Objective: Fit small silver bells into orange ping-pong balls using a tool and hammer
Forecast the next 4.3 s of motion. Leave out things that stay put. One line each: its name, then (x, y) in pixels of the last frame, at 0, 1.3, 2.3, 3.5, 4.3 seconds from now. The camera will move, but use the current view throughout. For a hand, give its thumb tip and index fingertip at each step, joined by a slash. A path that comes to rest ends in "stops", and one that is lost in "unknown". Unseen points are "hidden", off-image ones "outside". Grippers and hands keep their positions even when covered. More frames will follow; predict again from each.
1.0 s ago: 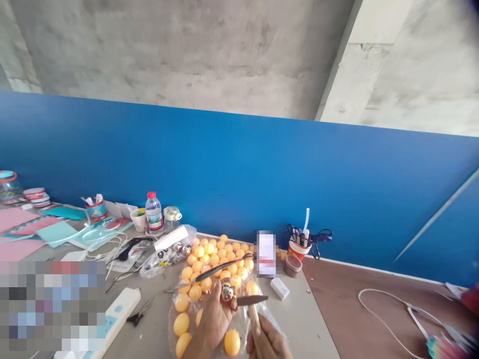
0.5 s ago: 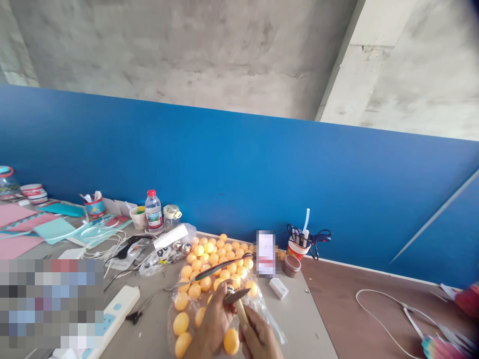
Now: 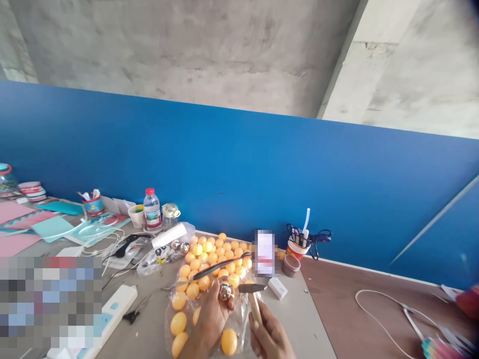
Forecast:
wooden-handled hammer: (259, 324) (257, 328) hidden (270, 356) (270, 349)
shiny silver bell ball: (225, 291) (226, 295) (221, 285) (215, 283) (220, 285)
left hand: (222, 279)/(226, 283) (225, 279)/(231, 284) (219, 277)/(219, 265) (215, 273)/(218, 266) (218, 274)/(221, 272)
right hand: (252, 317)/(243, 300) (252, 324)/(243, 319) unknown

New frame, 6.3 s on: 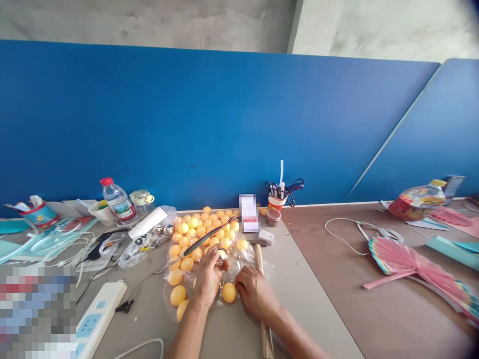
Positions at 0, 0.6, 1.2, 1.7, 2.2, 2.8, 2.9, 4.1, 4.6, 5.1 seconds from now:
shiny silver bell ball: (221, 257) (223, 255) (232, 256) (237, 259) (238, 259) (239, 260) (239, 260) (218, 249) stops
orange ping-pong ball: (229, 292) (229, 292) (229, 292) (229, 292) (229, 292) (229, 292) (229, 292) (225, 287) (243, 261) (246, 262)
left hand: (220, 249)/(222, 248) (222, 251)/(221, 238) (228, 253)/(229, 247) (234, 254)/(238, 250) unknown
right hand: (242, 284)/(236, 289) (240, 268)/(242, 271) (241, 266)/(244, 265) (242, 263)/(244, 265) (241, 262)/(243, 266) (242, 264)/(246, 265) (242, 264)/(247, 265) (232, 292)/(222, 279) (247, 270)/(242, 258) (248, 263)/(245, 251)

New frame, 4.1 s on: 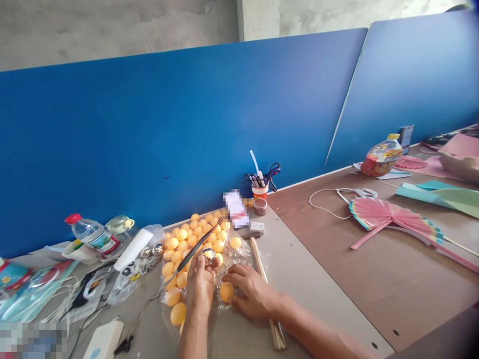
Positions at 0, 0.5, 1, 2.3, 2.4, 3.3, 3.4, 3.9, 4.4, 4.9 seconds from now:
orange ping-pong ball: (226, 291) (239, 260) stops
right hand: (233, 295)/(221, 284) (244, 268)/(237, 257) (245, 260)/(240, 249) (264, 219)/(270, 214) (263, 221)/(267, 217) (280, 254)/(271, 257) (281, 254)/(271, 255) (239, 262)/(227, 262) (241, 258)/(236, 261) (239, 257)/(239, 257)

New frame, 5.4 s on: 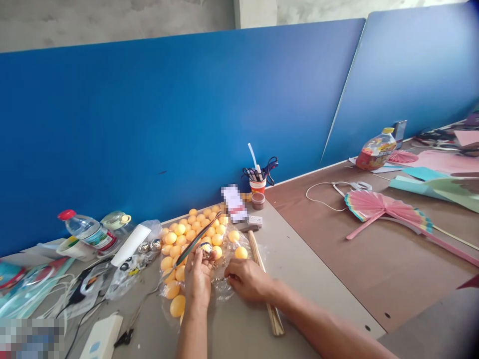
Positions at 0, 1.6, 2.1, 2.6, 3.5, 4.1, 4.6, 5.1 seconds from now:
shiny silver bell ball: (206, 249) (209, 250) (222, 252) (223, 252) (225, 252) (226, 253) (211, 250) (212, 251)
left hand: (202, 247)/(202, 248) (205, 247)/(206, 250) (217, 248)/(220, 248) unknown
right hand: (231, 280)/(227, 281) (236, 285)/(230, 287) (230, 255)/(232, 255) (229, 257)/(232, 256) (228, 255)/(233, 257) (228, 255)/(233, 257) (231, 268)/(231, 269) (233, 274)/(224, 271)

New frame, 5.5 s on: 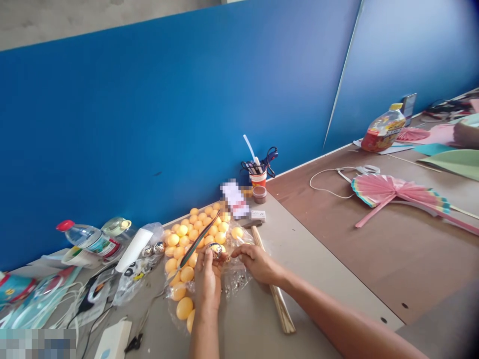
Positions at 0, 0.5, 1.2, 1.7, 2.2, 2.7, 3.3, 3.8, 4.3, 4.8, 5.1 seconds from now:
shiny silver bell ball: (217, 250) (218, 251) (222, 251) (225, 252) (227, 251) (229, 251) (231, 252) (232, 253) (220, 251) stops
left hand: (211, 246)/(213, 248) (213, 246)/(214, 247) (218, 246)/(219, 245) (222, 247)/(222, 244) unknown
right hand: (239, 259)/(231, 262) (239, 251)/(237, 247) (241, 249)/(238, 246) (240, 247)/(241, 246) (234, 255)/(236, 256) (236, 257)/(237, 259) (238, 258)/(240, 256) (238, 247)/(244, 249) (240, 278)/(234, 278) (242, 285)/(240, 286) (243, 281)/(239, 283)

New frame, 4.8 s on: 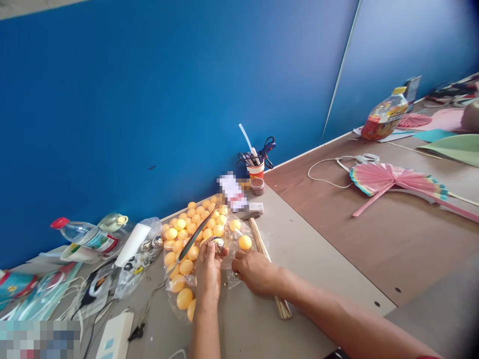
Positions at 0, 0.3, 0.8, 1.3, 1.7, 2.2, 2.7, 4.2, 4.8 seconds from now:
shiny silver bell ball: (218, 244) (216, 243) (217, 244) (217, 244) (221, 246) (223, 245) (226, 245) (228, 243) (218, 243)
left hand: (214, 240)/(215, 243) (211, 240)/(210, 234) (211, 240)/(214, 242) (214, 239)/(213, 238) (220, 240)/(219, 238) (224, 241)/(222, 237) (225, 241)/(227, 238) (230, 241)/(228, 237) (216, 239)/(216, 237)
right hand: (240, 275)/(238, 276) (241, 272)/(237, 273) (239, 263)/(237, 267) (233, 256)/(236, 256) (232, 244)/(238, 245) (233, 248)/(235, 247) (231, 247)/(236, 248) (233, 249)/(237, 248) (235, 254)/(234, 256)

